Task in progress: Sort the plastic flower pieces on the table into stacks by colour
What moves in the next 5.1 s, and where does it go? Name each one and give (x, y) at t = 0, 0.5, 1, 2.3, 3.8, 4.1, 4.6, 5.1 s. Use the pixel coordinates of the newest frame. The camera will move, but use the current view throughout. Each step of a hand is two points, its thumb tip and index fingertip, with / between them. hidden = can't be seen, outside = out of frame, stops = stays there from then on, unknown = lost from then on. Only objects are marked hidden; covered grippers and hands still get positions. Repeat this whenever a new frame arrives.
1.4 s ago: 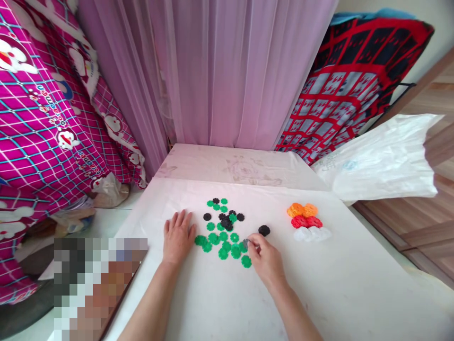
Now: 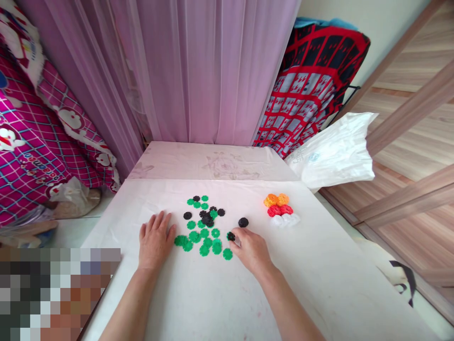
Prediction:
black plastic flower piece: (231, 236) (234, 237) (234, 240) (244, 220) hidden hidden hidden hidden
black plastic flower piece: (209, 222) (209, 222) (209, 222) (209, 222) (208, 220) (207, 221) (247, 218) (244, 220)
right hand: (235, 240)/(233, 238) (237, 239)/(233, 237) (236, 243)/(235, 242) (245, 222)/(245, 219) (206, 224)/(206, 217) (206, 223)/(206, 218) (248, 220)/(247, 217) (247, 223)/(246, 218)

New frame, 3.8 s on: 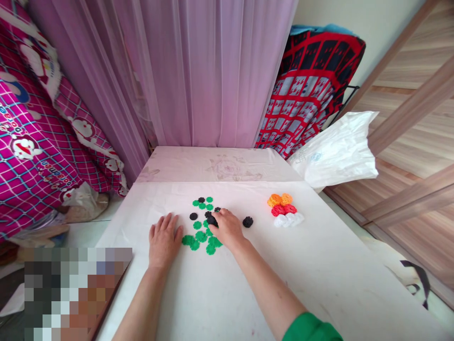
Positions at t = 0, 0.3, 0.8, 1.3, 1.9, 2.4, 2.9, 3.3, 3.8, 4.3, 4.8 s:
black plastic flower piece: (213, 221) (212, 221) (252, 217) (249, 220) hidden hidden hidden hidden hidden hidden hidden
black plastic flower piece: (226, 212) (226, 212) (226, 212) (226, 212) (226, 213) (243, 208) (251, 217) (249, 219) hidden hidden hidden
green plastic flower piece: hidden hidden (218, 214) (218, 214) (218, 214) (218, 214) (218, 214) (218, 214) (218, 214) (228, 217) (228, 216)
right hand: (212, 224)/(211, 218) (211, 223)/(211, 218) (253, 220)/(252, 217) (251, 223)/(251, 218) (226, 216)/(228, 211) (242, 212)/(240, 209) (251, 221)/(250, 219) (250, 222)/(249, 219) (230, 211)/(226, 208) (227, 217)/(225, 219) (216, 224)/(218, 221)

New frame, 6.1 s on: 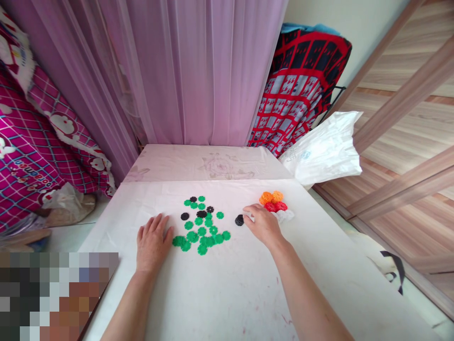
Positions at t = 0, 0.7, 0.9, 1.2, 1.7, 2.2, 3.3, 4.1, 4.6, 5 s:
black plastic flower piece: (210, 209) (210, 209) (210, 209) (210, 209) (213, 212) (216, 209) (241, 217) (241, 218) hidden hidden
right hand: (245, 216)/(243, 212) (242, 218)/(243, 219) (242, 218)/(243, 217) (222, 211)/(218, 206) (213, 216)/(213, 212) (218, 212)/(218, 209) (244, 218)/(240, 212) (240, 218)/(238, 214) (202, 220)/(202, 215) (208, 217)/(204, 215)

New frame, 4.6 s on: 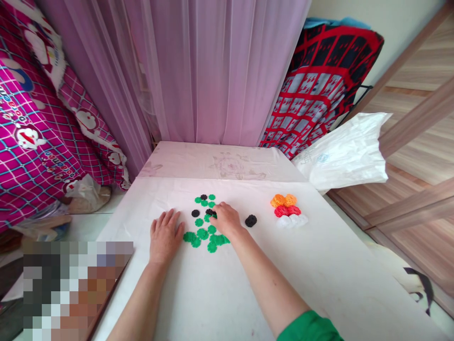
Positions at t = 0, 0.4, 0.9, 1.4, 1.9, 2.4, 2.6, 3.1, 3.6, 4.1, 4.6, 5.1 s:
black plastic flower piece: (213, 214) (217, 215) (243, 238) (241, 240) (252, 230) (253, 216) stops
left hand: (181, 223)/(178, 213) (181, 223)/(179, 213) (189, 229)/(182, 214) (206, 240)/(189, 220) (207, 241)/(193, 219) (205, 240)/(194, 219) (205, 240)/(194, 220) (204, 240)/(195, 221) (204, 240)/(196, 222) (204, 240)/(197, 222) (204, 240)/(197, 222) (194, 232)/(189, 217)
right hand: (212, 217)/(212, 213) (219, 215)/(214, 213) (246, 245)/(240, 235) (243, 243)/(242, 239) (251, 232)/(249, 227) (252, 218)/(252, 214) (254, 219)/(254, 213) (249, 220)/(247, 209) (255, 225)/(252, 216) (248, 230)/(242, 226) (247, 230)/(242, 225) (224, 216)/(218, 213)

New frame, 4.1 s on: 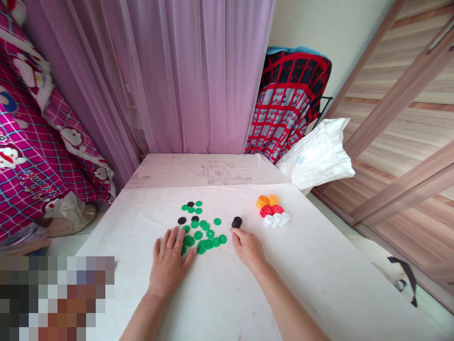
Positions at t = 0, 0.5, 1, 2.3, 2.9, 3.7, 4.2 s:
black plastic flower piece: (191, 204) (191, 204) (191, 204) (194, 207) (239, 215) (239, 220) (239, 220)
left hand: (191, 248)/(184, 230) (191, 249)/(185, 230) (181, 240)/(176, 227) (170, 238)/(170, 227) stops
right hand: (235, 234)/(230, 231) (234, 234)/(230, 230) (210, 221)/(205, 219) (194, 211)/(194, 201) (240, 219)/(238, 208) (251, 216)/(244, 212) (249, 217)/(244, 214)

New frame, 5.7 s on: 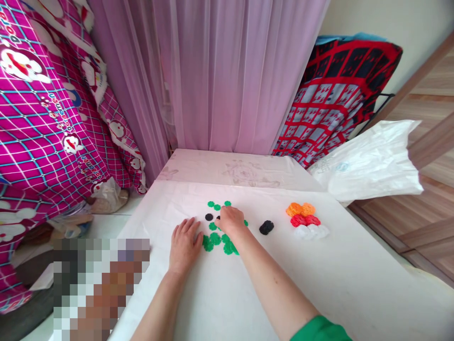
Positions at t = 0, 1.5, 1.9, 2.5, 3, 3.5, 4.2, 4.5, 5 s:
black plastic flower piece: (219, 218) (272, 221) (269, 224) (269, 224) (269, 224) (269, 224) (269, 224) (269, 224) hidden
black plastic flower piece: (209, 217) (209, 217) (209, 217) (209, 217) (209, 217) (209, 216) (239, 221) (277, 214) (269, 222)
left hand: (200, 232)/(200, 222) (199, 231)/(197, 222) (199, 232)/(197, 222) (199, 231)/(198, 222) (194, 230)/(196, 220) (190, 227)/(192, 218) (194, 229)/(195, 219) stops
right hand: (218, 219)/(221, 215) (272, 224)/(270, 221) (280, 219)/(274, 215) (280, 224)/(274, 223) (250, 213)/(242, 209) (208, 219)/(211, 214) (240, 225)/(239, 221) (273, 218)/(272, 214) (270, 225)/(269, 220)

